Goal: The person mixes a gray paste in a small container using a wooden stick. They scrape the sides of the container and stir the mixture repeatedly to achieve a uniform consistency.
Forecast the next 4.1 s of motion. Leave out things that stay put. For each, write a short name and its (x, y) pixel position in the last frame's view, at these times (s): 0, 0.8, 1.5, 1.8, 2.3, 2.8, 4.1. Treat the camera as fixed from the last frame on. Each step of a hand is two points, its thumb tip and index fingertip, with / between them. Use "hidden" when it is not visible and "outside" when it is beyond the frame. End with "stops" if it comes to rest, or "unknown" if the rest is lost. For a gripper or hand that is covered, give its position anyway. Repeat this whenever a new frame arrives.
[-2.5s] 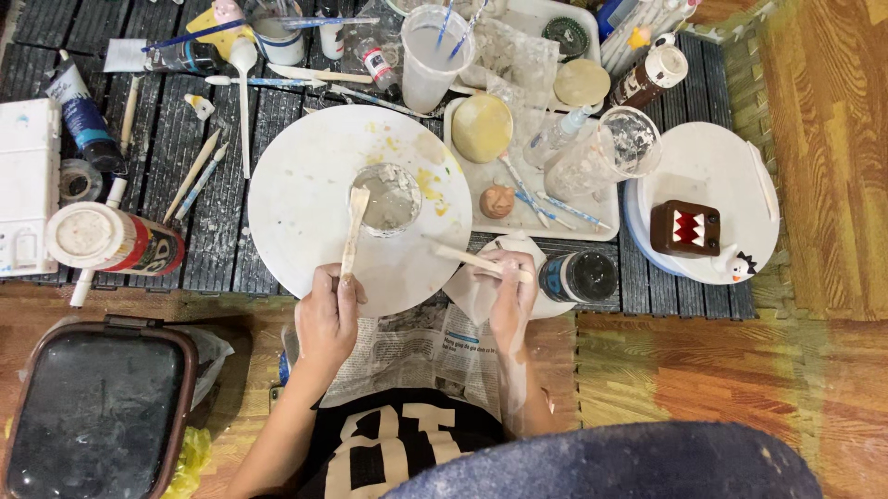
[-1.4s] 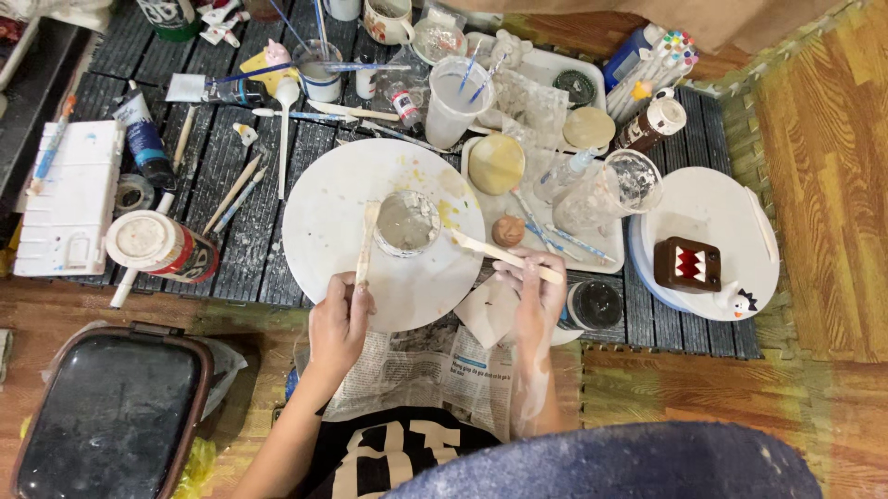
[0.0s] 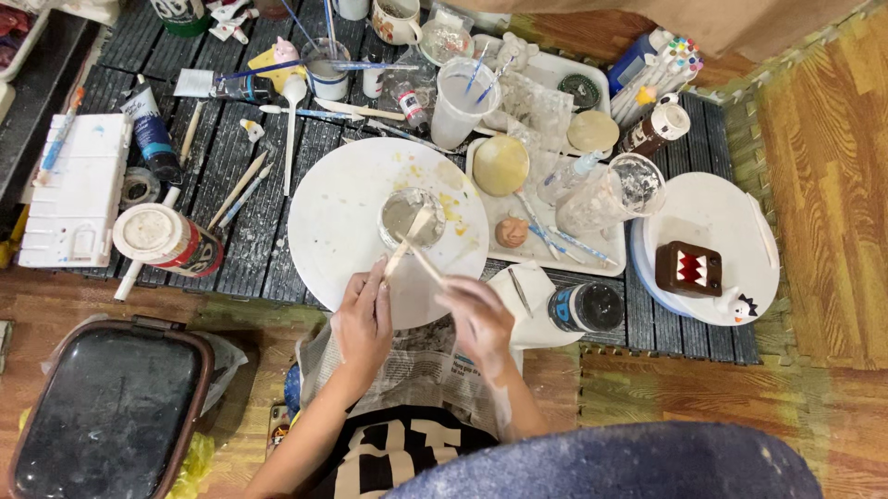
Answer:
slim wooden mixing stick: (433, 272) (464, 239) (458, 270) (439, 265) (465, 271) (475, 246) (465, 252)
right hand: (445, 293)/(440, 293) (480, 268)/(479, 267) (470, 290)/(469, 288) (456, 286)/(451, 287) (484, 290)/(487, 282) (503, 271)/(501, 261) (483, 279)/(483, 281)

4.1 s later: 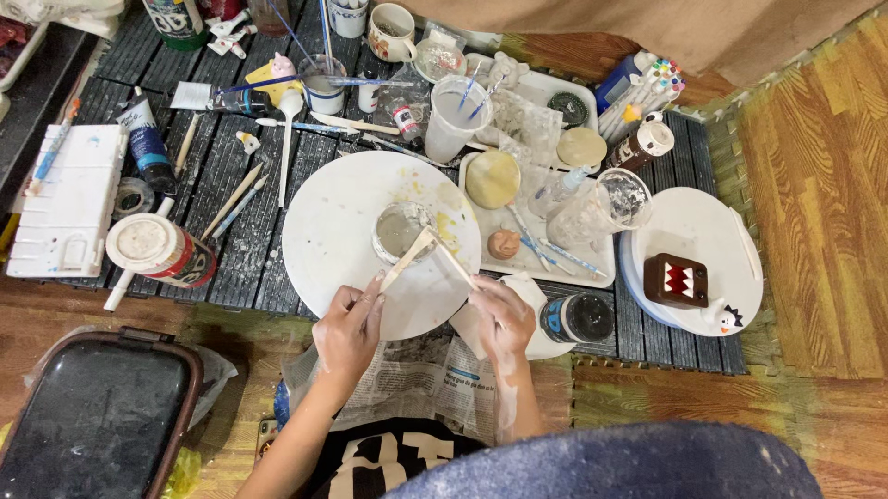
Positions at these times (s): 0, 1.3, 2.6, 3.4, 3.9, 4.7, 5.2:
wide-tipped wooden spatula: (402, 263) (393, 263) (385, 259) (345, 221) stops
slim wooden mixing stick: (458, 265) (490, 258) (504, 244) (472, 212) (482, 236) (450, 192) (479, 214)
left hand: (380, 299)/(378, 277) (362, 294)/(365, 279) (349, 282)/(353, 275) (380, 273)/(348, 218) (417, 274)/(363, 207) (402, 272)/(368, 217) (401, 272)/(368, 222)
right hand: (475, 292)/(476, 294) (508, 276)/(512, 269) (527, 241)/(530, 234) (509, 207)/(508, 199) (522, 233)/(522, 224) (484, 166)/(488, 150) (508, 193)/(513, 179)

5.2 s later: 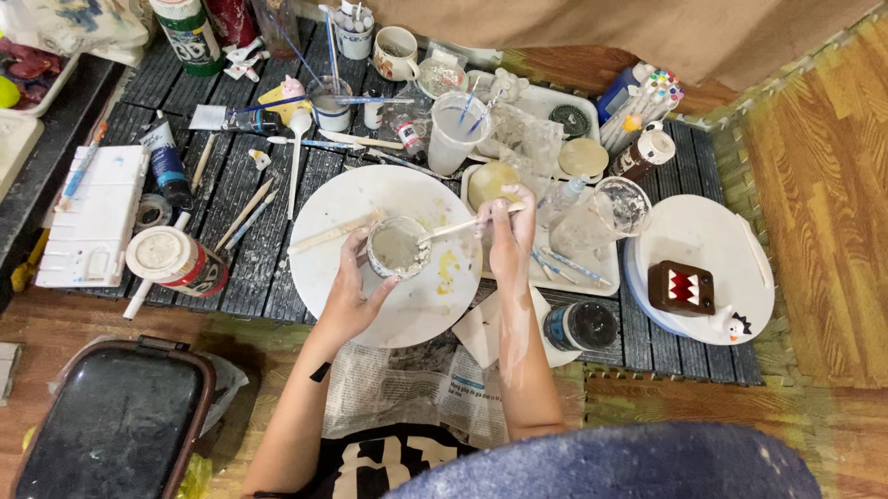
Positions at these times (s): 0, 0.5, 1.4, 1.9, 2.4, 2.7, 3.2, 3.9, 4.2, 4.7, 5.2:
small cup of gray paste: (398, 247) (393, 249) (390, 251) (389, 256) (392, 263) (395, 264) (395, 269) (393, 272) (391, 267) (390, 269) (380, 262)
slim wooden mixing stick: (472, 222) (449, 200) (473, 238) (485, 246) (484, 279) (474, 275) (464, 232) (479, 246) (460, 235) (462, 247) (458, 266)
left hand: (395, 279)/(362, 230) (388, 284)/(352, 238) (396, 287)/(343, 246) (400, 292)/(337, 241) (407, 300)/(344, 245) (404, 301)/(357, 236) (408, 304)/(350, 235) (406, 305)/(359, 239) (403, 301)/(357, 236) (403, 301)/(357, 240) (402, 295)/(344, 232)
right hand: (499, 200)/(504, 187) (477, 181)/(479, 176) (500, 226)/(507, 224) (517, 235)/(520, 233) (517, 268)/(516, 268) (516, 267)/(521, 267) (499, 219)/(504, 212) (514, 236)/(515, 234) (490, 225)/(487, 221) (495, 241)/(493, 240) (472, 274)/(493, 280)

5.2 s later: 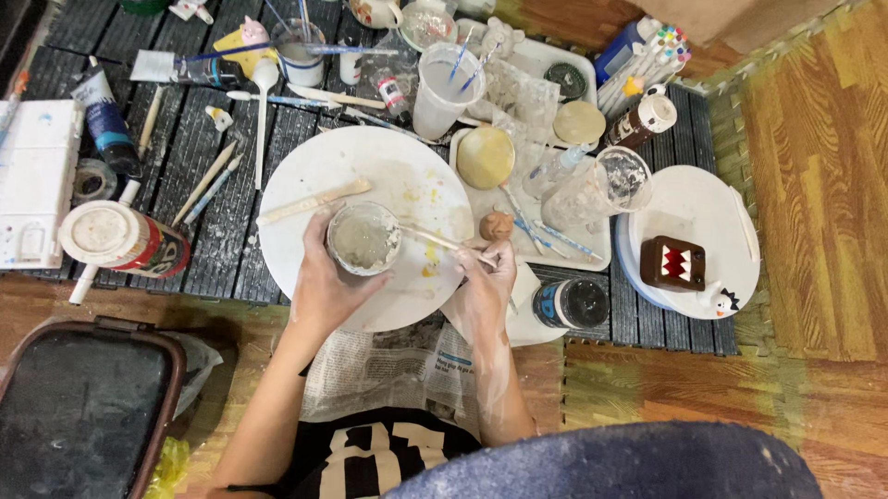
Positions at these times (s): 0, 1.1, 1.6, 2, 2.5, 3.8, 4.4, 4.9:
small cup of gray paste: (364, 240) (343, 233) (337, 231) (336, 229) (339, 238) (342, 247) stops
slim wooden mixing stick: (448, 243) (400, 230) (394, 238) (397, 233) (409, 249) (417, 192) (370, 183) (387, 209)
left hand: (389, 276)/(323, 208) (370, 264)/(298, 205) (367, 261)/(295, 203) (366, 264)/(291, 205) (373, 267)/(287, 211) (376, 277)/(287, 210) (374, 273)/(285, 224) (379, 278)/(293, 224)
right hand: (463, 252)/(484, 258) (418, 252)/(413, 227) (403, 244)/(393, 229) (408, 242)/(400, 228) (410, 247)/(401, 239) (405, 211)/(382, 204) (378, 195)/(358, 189) (389, 210)/(377, 201)

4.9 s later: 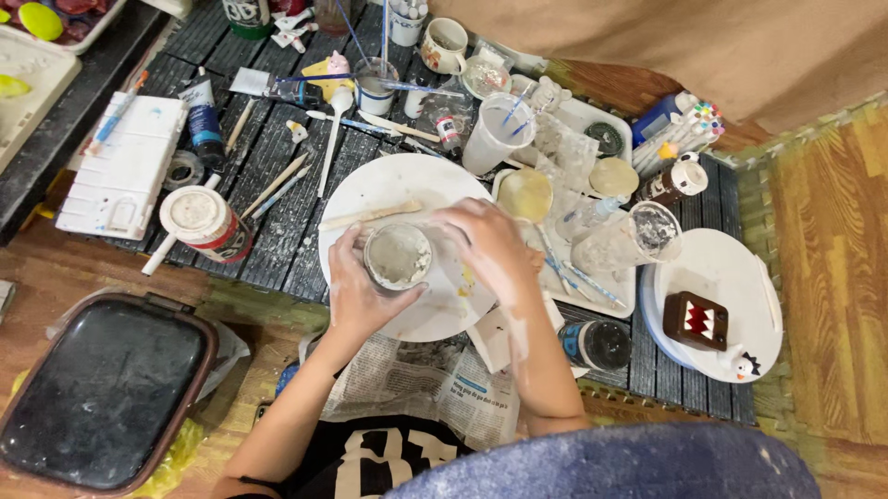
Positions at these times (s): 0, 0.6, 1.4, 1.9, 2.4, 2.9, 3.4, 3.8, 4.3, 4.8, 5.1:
slim wooden mixing stick: (441, 225) (442, 225) (452, 220) (451, 242) (448, 246) (467, 265) (438, 260) (437, 271) (443, 275) (443, 276) (460, 264)
left hand: (420, 288)/(354, 228) (419, 284)/(343, 220) (424, 295)/(355, 219) (422, 296)/(364, 218) (421, 294)/(365, 217) (417, 296)/(363, 219) (394, 292)/(352, 216) (399, 290)/(356, 219) (410, 287)/(364, 224) (415, 287)/(366, 227) (417, 289)/(365, 230)
right hand: (444, 226)/(434, 217) (442, 238)/(417, 234) (468, 230)/(452, 218) (466, 245)/(449, 235) (461, 248)/(451, 240) (472, 269)/(472, 257) (435, 262)/(432, 249) (438, 271)/(436, 266) (439, 273)/(438, 269) (442, 276)/(442, 271) (456, 265)/(456, 252)

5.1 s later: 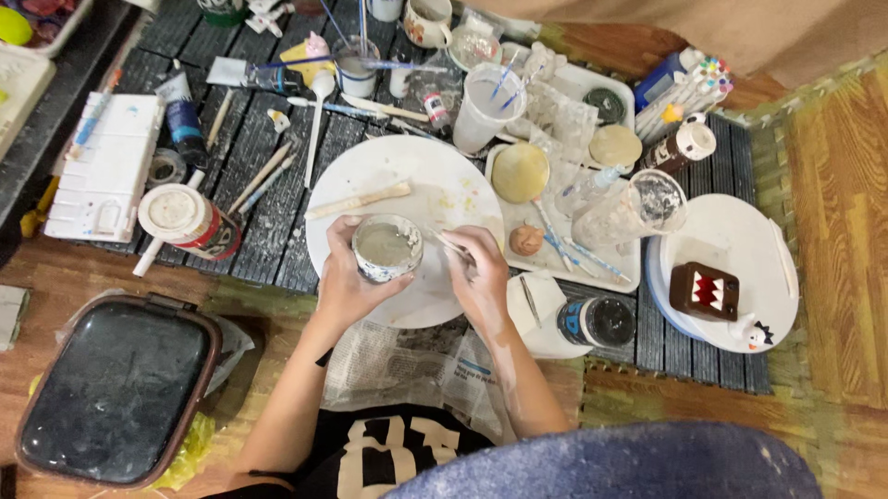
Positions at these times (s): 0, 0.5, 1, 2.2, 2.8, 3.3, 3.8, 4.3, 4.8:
small cup of gray paste: (387, 248) (386, 247) (390, 256) (394, 260) (392, 254) (384, 252) (398, 269) (403, 271) (402, 258)
slim wooden mixing stick: (454, 248) (444, 247) (456, 236) (436, 230) (471, 245) (436, 251) (471, 253) (471, 276) (486, 300)
left hand: (411, 277)/(354, 218) (409, 277)/(357, 215) (410, 292)/(355, 214) (416, 293)/(368, 219) (411, 289)/(367, 215) (394, 290)/(350, 206) (417, 314)/(371, 213) (406, 309)/(354, 245) (422, 297)/(364, 230)
right hand: (450, 249)/(449, 236) (453, 253)/(444, 240) (457, 240)/(451, 229) (447, 237)/(434, 227) (466, 250)/(460, 240) (445, 259)/(442, 249) (471, 259)/(471, 244) (478, 281)/(464, 275) (466, 294)/(465, 276)

